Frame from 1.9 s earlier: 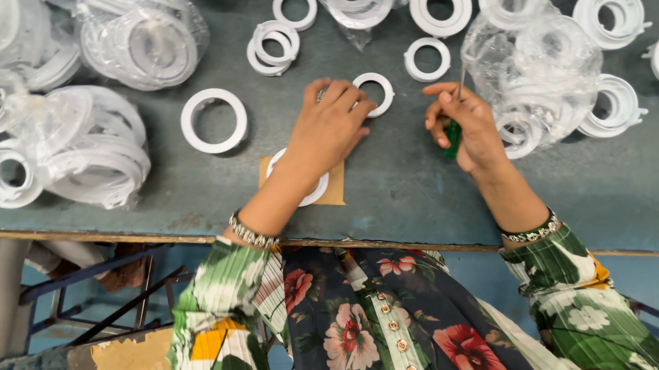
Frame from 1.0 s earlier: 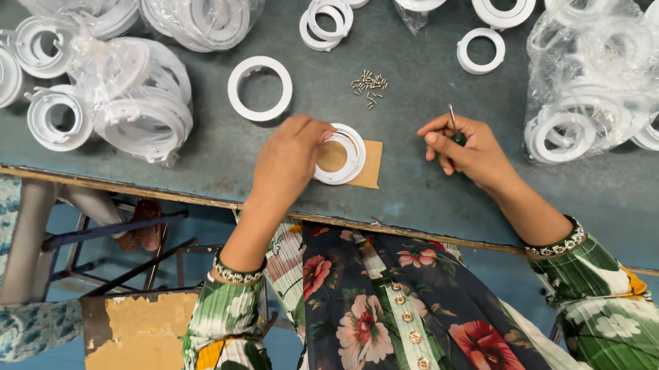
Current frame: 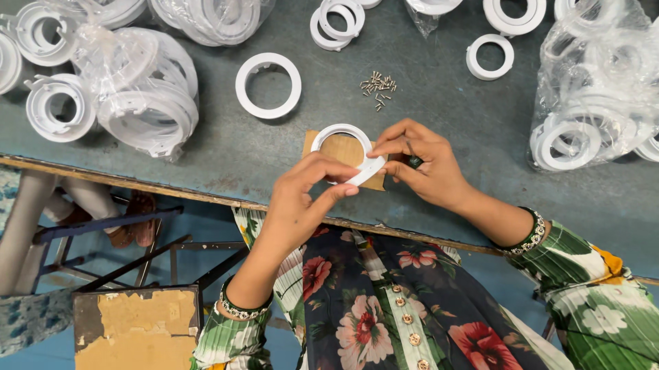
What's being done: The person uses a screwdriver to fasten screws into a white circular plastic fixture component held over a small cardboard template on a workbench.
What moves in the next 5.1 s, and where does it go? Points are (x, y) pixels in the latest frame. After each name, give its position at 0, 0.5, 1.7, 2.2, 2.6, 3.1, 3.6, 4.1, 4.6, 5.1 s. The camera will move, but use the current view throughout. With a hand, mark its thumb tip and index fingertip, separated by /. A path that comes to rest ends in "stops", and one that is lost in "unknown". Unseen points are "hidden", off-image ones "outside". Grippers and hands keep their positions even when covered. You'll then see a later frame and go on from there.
green-handled screwdriver: (410, 160) (390, 161) (387, 158) (389, 158) (389, 155) (390, 152) (450, 129) (434, 136) (448, 128) (435, 147)
small white inner ring: (362, 172) (345, 153) (334, 149) (335, 148) (331, 147) (328, 148) (329, 145) (338, 149) stops
left hand: (353, 189)/(353, 172) (340, 188)/(350, 176) (338, 184)/(347, 169) (340, 183)/(352, 170) (348, 185)/(344, 159) (355, 189)/(349, 157) (349, 178)/(348, 154) (371, 114)/(368, 103) (378, 127)/(374, 119) (373, 159)/(372, 142)
right hand: (383, 167)/(372, 154) (366, 187)/(371, 112) (364, 173)/(369, 119) (364, 174)/(369, 118) (369, 176)/(368, 123) (367, 173)/(365, 119) (460, 123)/(433, 113) (437, 145)/(435, 123) (449, 136)/(455, 118) (430, 153)/(439, 139)

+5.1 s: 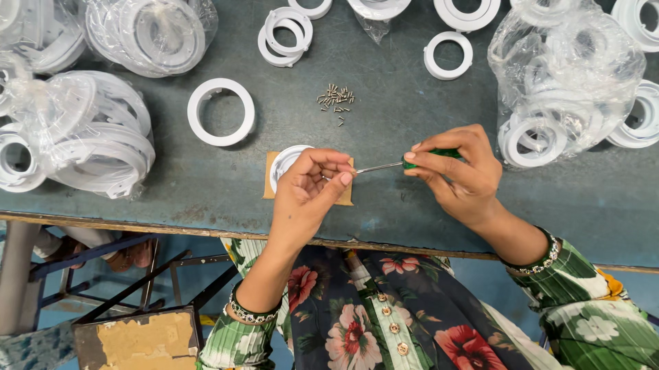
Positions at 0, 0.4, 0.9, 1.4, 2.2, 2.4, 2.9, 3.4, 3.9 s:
green-handled screwdriver: (408, 162) (406, 164) (398, 166) (381, 178) stops
small metal screw: (353, 173) (355, 173) (351, 172) (341, 182) (344, 173) (345, 172) (347, 171) stops
left hand: (346, 178)/(344, 160) (349, 178)/(342, 155) (338, 181)/(321, 147) (326, 193)/(318, 181) (330, 187)/(317, 171) stops
right hand: (404, 168)/(410, 155) (404, 170)/(408, 161) (400, 174)/(402, 158) (385, 187)/(383, 171) (383, 182)/(381, 166) (384, 180)/(382, 166) (384, 179)/(382, 165) (383, 180)/(381, 165) (381, 181)/(388, 164)

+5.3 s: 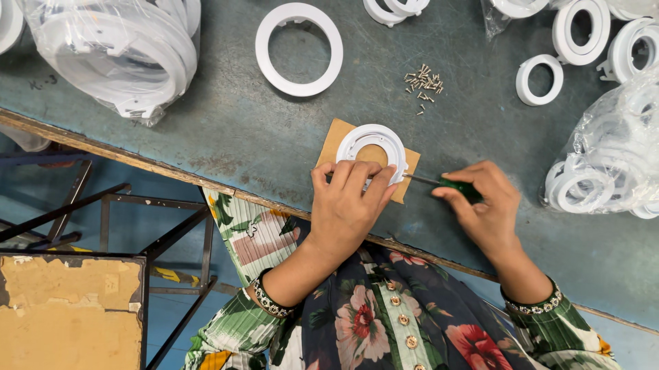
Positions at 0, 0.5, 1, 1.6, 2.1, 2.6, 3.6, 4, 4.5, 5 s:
green-handled screwdriver: (442, 184) (441, 184) (437, 186) (435, 188) (446, 187) (447, 189) (483, 175) (483, 173) (480, 175) (476, 176)
small white inner ring: (371, 157) (372, 157) (372, 158) (373, 159) (369, 169) (363, 160) (353, 165) stops
white outer fixture ring: (371, 157) (372, 157) (372, 158) (373, 159) (369, 169) (363, 160) (353, 165) stops
left hand: (393, 187)/(391, 167) (395, 187)/(393, 166) (394, 187)/(393, 168) (393, 187)/(394, 169) (357, 205)/(367, 192) (384, 181)/(380, 164) (421, 118)/(421, 114) (427, 163)/(429, 153) (430, 169)/(434, 159) (427, 171)/(431, 162)
right hand: (435, 189)/(449, 173) (438, 182)/(439, 172) (430, 196)/(444, 174) (435, 186)/(434, 173) (441, 186)/(453, 184) (442, 189)/(451, 185) (483, 183)/(496, 172) (483, 181)/(499, 173) (478, 184)/(495, 176) (476, 184)/(490, 176)

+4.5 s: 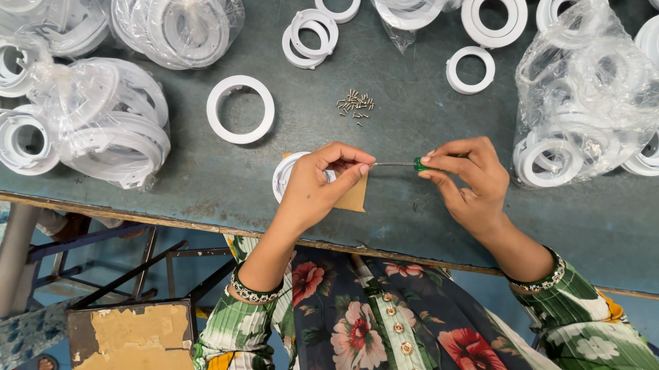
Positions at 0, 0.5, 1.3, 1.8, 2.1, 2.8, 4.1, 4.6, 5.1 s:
green-handled screwdriver: (417, 163) (414, 165) (409, 168) (381, 182) (376, 186) (377, 185) (375, 186) (373, 186) (380, 188)
small metal screw: (373, 164) (371, 166) (366, 171) (343, 181) (338, 184) (339, 181) (343, 183) stops
left hand: (364, 170)/(369, 161) (363, 172)/(368, 163) (365, 177)/(360, 148) (328, 200)/(312, 186) (326, 192)/(313, 179) (326, 195)/(316, 180) (326, 195)/(312, 182) stops
right hand: (421, 172)/(428, 161) (419, 173)/(424, 162) (414, 175)/(420, 168) (387, 188)/(388, 175) (380, 195)/(380, 181) (380, 193)/(381, 179) (373, 192)/(379, 177) (371, 187)/(374, 180) (379, 186)/(378, 181)

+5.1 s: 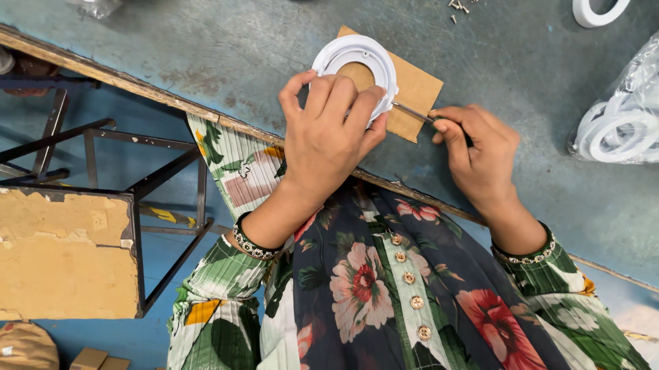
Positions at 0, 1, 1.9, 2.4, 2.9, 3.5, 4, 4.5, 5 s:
green-handled screwdriver: (437, 123) (436, 129) (439, 131) (439, 143) (433, 148) (447, 115) stops
small white inner ring: (354, 79) (347, 77) (363, 92) hidden hidden (370, 74) (367, 71) stops
white outer fixture ring: (354, 77) (346, 75) (364, 90) hidden hidden (370, 73) (368, 70) (364, 63) (362, 68)
left hand: (381, 113)/(377, 92) (373, 106)/(372, 99) (389, 121)/(390, 100) unknown
right hand: (436, 120)/(438, 114) (423, 132)/(442, 116) (430, 139)/(454, 117) (433, 154)/(443, 137) (426, 160)/(438, 138) (438, 124)/(460, 105) (438, 123)/(460, 102) (438, 123)/(457, 104) (446, 120)/(454, 102)

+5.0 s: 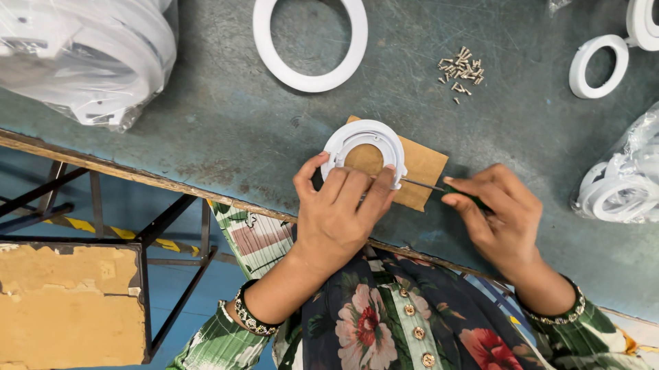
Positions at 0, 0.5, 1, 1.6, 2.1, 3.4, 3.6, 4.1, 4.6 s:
left hand: (387, 190)/(390, 170) (389, 191)/(389, 173) (390, 191)/(389, 174) (391, 196)/(391, 178) (395, 197)/(388, 181) (388, 196)/(384, 183) stops
right hand: (445, 195)/(454, 180) (438, 196)/(453, 182) (434, 197)/(456, 186) (440, 208)/(460, 193) (440, 203)/(459, 196) (437, 203)/(445, 196) (435, 203)/(446, 193) (436, 202)/(456, 187) (431, 204)/(453, 189)

